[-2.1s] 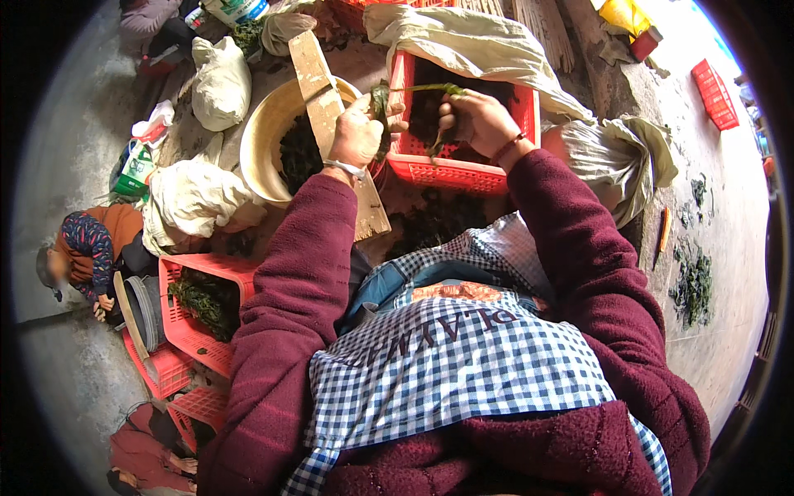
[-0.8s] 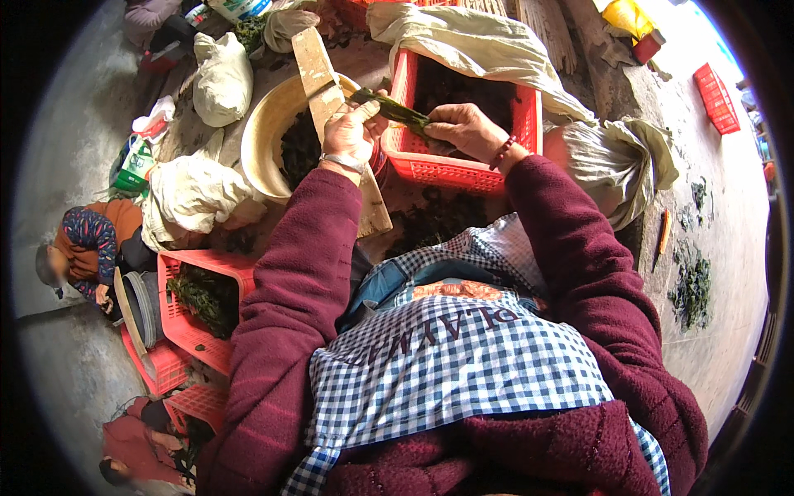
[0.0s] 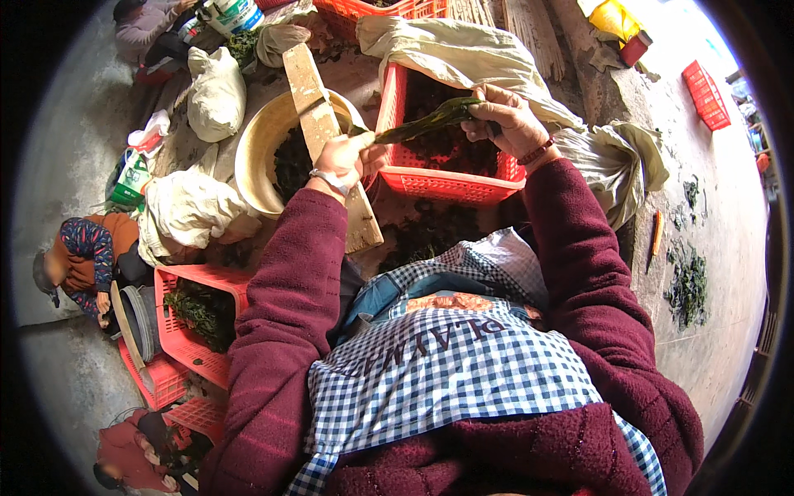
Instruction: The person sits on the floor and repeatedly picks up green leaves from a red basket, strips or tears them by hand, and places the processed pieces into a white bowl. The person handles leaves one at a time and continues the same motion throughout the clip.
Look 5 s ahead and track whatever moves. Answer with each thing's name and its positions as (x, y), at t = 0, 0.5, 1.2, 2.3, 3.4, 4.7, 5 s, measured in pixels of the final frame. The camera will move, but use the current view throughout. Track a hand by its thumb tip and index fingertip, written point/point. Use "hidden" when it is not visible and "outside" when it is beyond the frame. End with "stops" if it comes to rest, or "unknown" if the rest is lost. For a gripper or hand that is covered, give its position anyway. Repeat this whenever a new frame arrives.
green seaweed leaf strip: (424, 123) (414, 182) (408, 147) (397, 129) (415, 165) (317, 111) (219, 113)
left hand: (371, 133)/(375, 134) (427, 163)/(434, 145) (398, 141)/(404, 132) (369, 118)/(376, 118) (408, 149)/(410, 138) (218, 69)/(235, 60) (90, 59)/(111, 44)
right hand: (471, 108)/(477, 105) (430, 152)/(429, 141) (416, 133)/(414, 135) (431, 110)/(427, 118) (415, 131)/(414, 137) (477, 175)/(486, 176) (486, 202)/(493, 203)

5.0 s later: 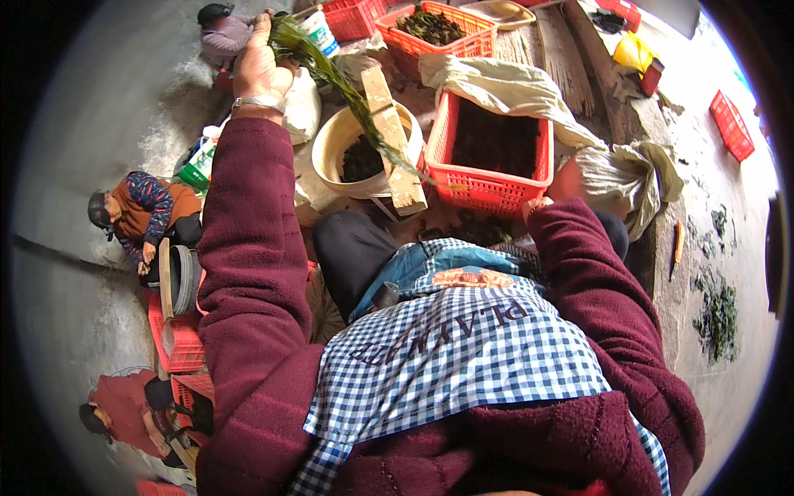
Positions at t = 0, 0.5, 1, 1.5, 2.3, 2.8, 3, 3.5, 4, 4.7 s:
green seaweed leaf strip: (333, 77) (439, 151) (462, 142) (451, 171) (450, 185) (483, 160) (498, 155) (558, 143) (492, 139) (463, 169)
left hand: (263, 14)/(273, 14) (439, 142)/(448, 123) (403, 133)/(404, 129) (431, 149)/(437, 145) (432, 170)/(436, 171) (402, 194)/(406, 190) (380, 200)/(383, 201) (395, 180)/(399, 188) (480, 202)/(493, 199) (432, 160)/(443, 161)
right hand: (519, 210)/(525, 212) (452, 139)/(442, 130) (473, 109)/(460, 113) (441, 151)/(436, 146) (449, 155)/(449, 155) (519, 108)/(518, 108) (558, 109)/(554, 107) (579, 112)/(571, 112) (503, 108)/(490, 111) (491, 141)/(481, 148)

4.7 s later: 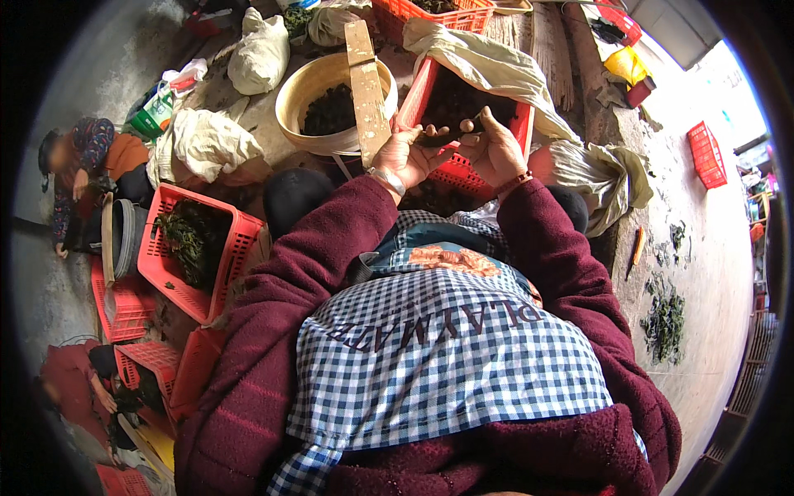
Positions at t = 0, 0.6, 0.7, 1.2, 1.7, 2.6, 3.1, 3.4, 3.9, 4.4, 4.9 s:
green seaweed leaf strip: (449, 136) (438, 160) (437, 163) (455, 182) (429, 123) (373, 59) (427, 59) (427, 84) (420, 114) (407, 122) (407, 145)
left hand: (415, 122)/(428, 125) (428, 157)/(433, 158) (433, 174)/(438, 174) (434, 166)/(429, 156) (390, 118)/(394, 115) (359, 58)/(355, 60) (355, 77)/(349, 66) (414, 108)/(421, 110) (387, 126)/(392, 127) (383, 106)/(393, 100) (409, 113)/(403, 118)
right hand: (485, 113)/(473, 118) (455, 141)/(450, 139) (444, 150)/(441, 146) (443, 152)/(437, 159) (446, 113)/(445, 133) (391, 61)/(395, 65) (435, 39)/(419, 42) (451, 56)/(440, 53) (466, 98)/(458, 95) (455, 132)/(448, 137) (419, 142)/(417, 147)

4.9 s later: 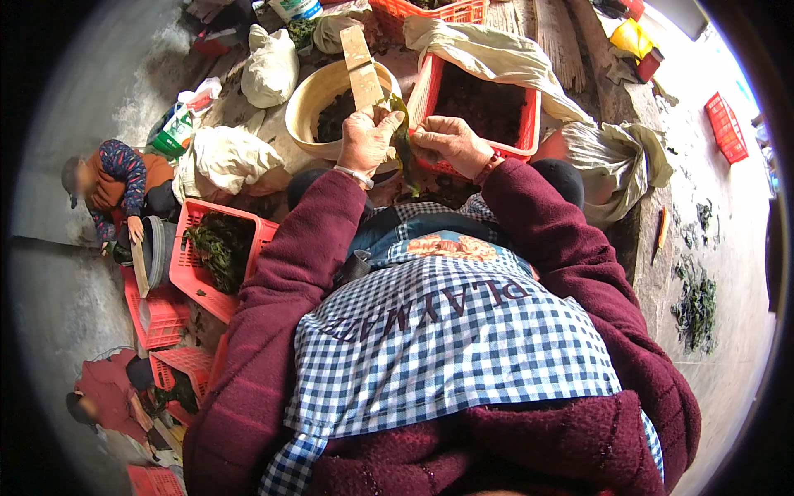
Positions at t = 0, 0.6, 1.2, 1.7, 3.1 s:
green seaweed leaf strip: (403, 143) (402, 133) (410, 134) (414, 157) (390, 129)
left hand: (402, 112)/(396, 117) (401, 114)/(399, 119) (390, 136)/(397, 131) (404, 130)/(415, 129) (359, 104)/(357, 95)
right hand: (413, 139)/(414, 144) (403, 146)/(402, 152) (424, 131)/(418, 129) (416, 136)/(420, 130) (427, 124)/(414, 129)

